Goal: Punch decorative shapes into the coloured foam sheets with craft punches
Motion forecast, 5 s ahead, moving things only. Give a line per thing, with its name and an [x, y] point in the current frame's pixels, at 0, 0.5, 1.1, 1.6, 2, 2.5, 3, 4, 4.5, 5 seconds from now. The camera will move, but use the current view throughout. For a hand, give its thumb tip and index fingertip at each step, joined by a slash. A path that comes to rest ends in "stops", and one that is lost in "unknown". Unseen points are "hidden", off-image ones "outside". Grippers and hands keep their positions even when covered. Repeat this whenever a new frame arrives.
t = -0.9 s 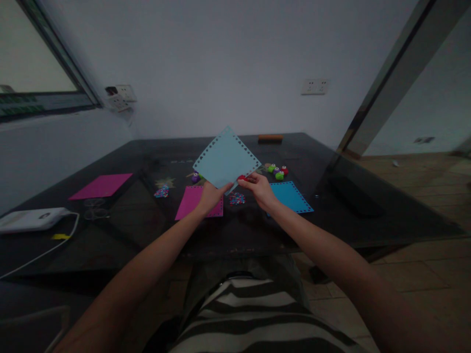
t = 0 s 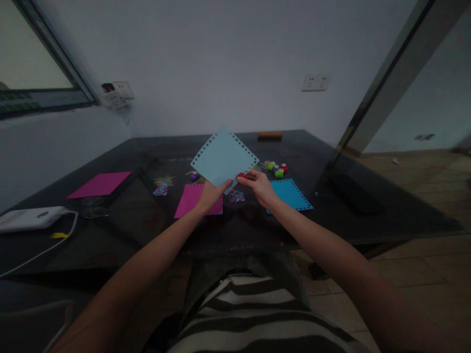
light blue punched sheet: [224, 159] [223, 158] [216, 154] [215, 155] [218, 155] [220, 157] [221, 156] [221, 157] [226, 160] [218, 158]
red craft punch: [241, 176] [240, 175] [238, 178] [242, 179] [243, 181] [235, 189] [235, 190] [241, 183] [242, 185] [244, 176]
left hand: [230, 180]/[226, 169] [229, 179]/[226, 170] [224, 175]/[219, 166] [223, 175]/[217, 165] [224, 176]/[219, 167] [225, 177]/[222, 172] [225, 177]/[223, 173] [227, 178]/[225, 172] [229, 181]/[227, 172] [225, 178]/[223, 172]
right hand: [237, 179]/[239, 175] [236, 179]/[239, 177] [237, 175]/[235, 177] [244, 169]/[237, 182] [243, 170]/[238, 183] [230, 182]/[234, 190] [231, 184]/[235, 190] [239, 174]/[240, 185] [238, 177]/[236, 182] [239, 175]/[240, 175]

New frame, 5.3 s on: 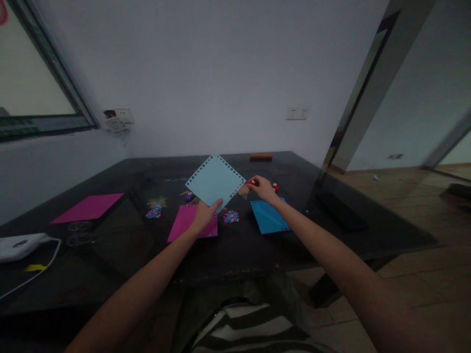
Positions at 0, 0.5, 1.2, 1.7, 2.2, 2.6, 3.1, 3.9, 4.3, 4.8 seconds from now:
light blue punched sheet: [216, 182] [222, 185] [228, 188] [249, 193] [267, 193] [271, 197] [278, 210] [277, 212] stops
red craft punch: [252, 183] [259, 189] hidden hidden hidden hidden [253, 189] stops
left hand: [221, 200]/[220, 193] [224, 203]/[223, 195] [226, 205]/[226, 201] [243, 210]/[242, 214] [253, 205]/[252, 212] [254, 204]/[253, 212] [256, 214]/[259, 210] [261, 225]/[263, 215] stops
right hand: [247, 187]/[249, 185] [259, 192]/[258, 189] [250, 187]/[250, 185] [275, 187]/[270, 195] [280, 197]/[280, 194] [285, 197]/[286, 187] [291, 207]/[287, 190] [291, 208]/[286, 193] stops

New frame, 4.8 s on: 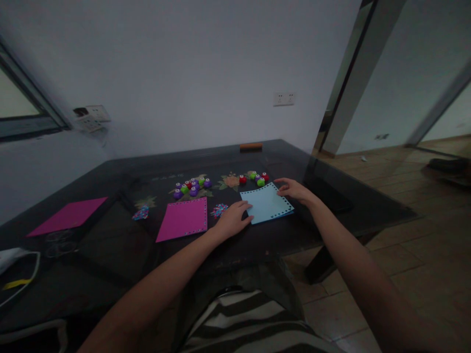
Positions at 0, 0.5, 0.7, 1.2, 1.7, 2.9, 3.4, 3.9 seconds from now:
left hand: [252, 217]/[253, 207] [251, 217]/[252, 207] [251, 217]/[252, 207] [250, 212]/[251, 205] [192, 191]/[195, 190] [183, 213]/[183, 203] [183, 213]/[181, 202] [175, 198]/[172, 191]
right hand: [278, 195]/[274, 183] [277, 194]/[275, 185] [279, 194]/[277, 187] [278, 192]/[277, 188] [260, 177]/[257, 176] [196, 212]/[199, 201] [197, 212]/[198, 198] [197, 203]/[198, 197]

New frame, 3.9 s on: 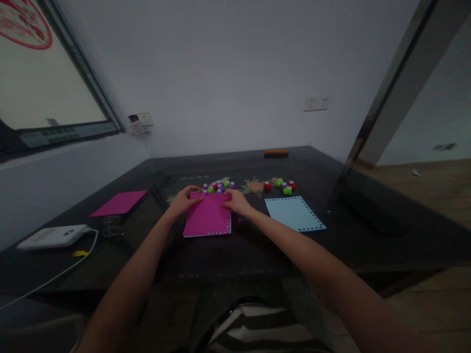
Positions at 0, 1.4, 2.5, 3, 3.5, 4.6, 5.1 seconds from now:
pink punched sheet: [208, 214] [252, 182] [254, 185] [255, 184] [257, 182] stops
left hand: [204, 198]/[201, 191] [240, 189]/[240, 197] [243, 192]/[243, 197] [241, 191]/[241, 199] [208, 185]/[209, 183] [206, 196]/[205, 192] [205, 191]/[204, 187]
right hand: [222, 205]/[224, 199] [262, 193]/[263, 194] [259, 197]/[260, 195] [259, 197]/[263, 196] [260, 194]/[264, 194] stops

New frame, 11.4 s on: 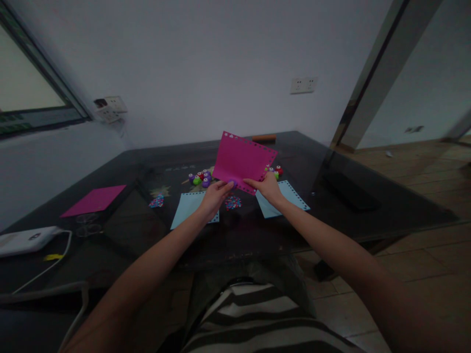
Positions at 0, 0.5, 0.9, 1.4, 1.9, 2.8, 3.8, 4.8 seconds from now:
purple craft punch: [233, 184] [233, 183] [232, 183] [232, 184] [233, 184] [233, 192] [226, 195] [231, 195]
left hand: [235, 184]/[235, 184] [234, 183]/[234, 184] [234, 183]/[234, 183] [235, 184]/[235, 184] [235, 184]/[235, 184] [237, 194]/[239, 190] [227, 189]/[233, 192] [237, 198]/[234, 195]

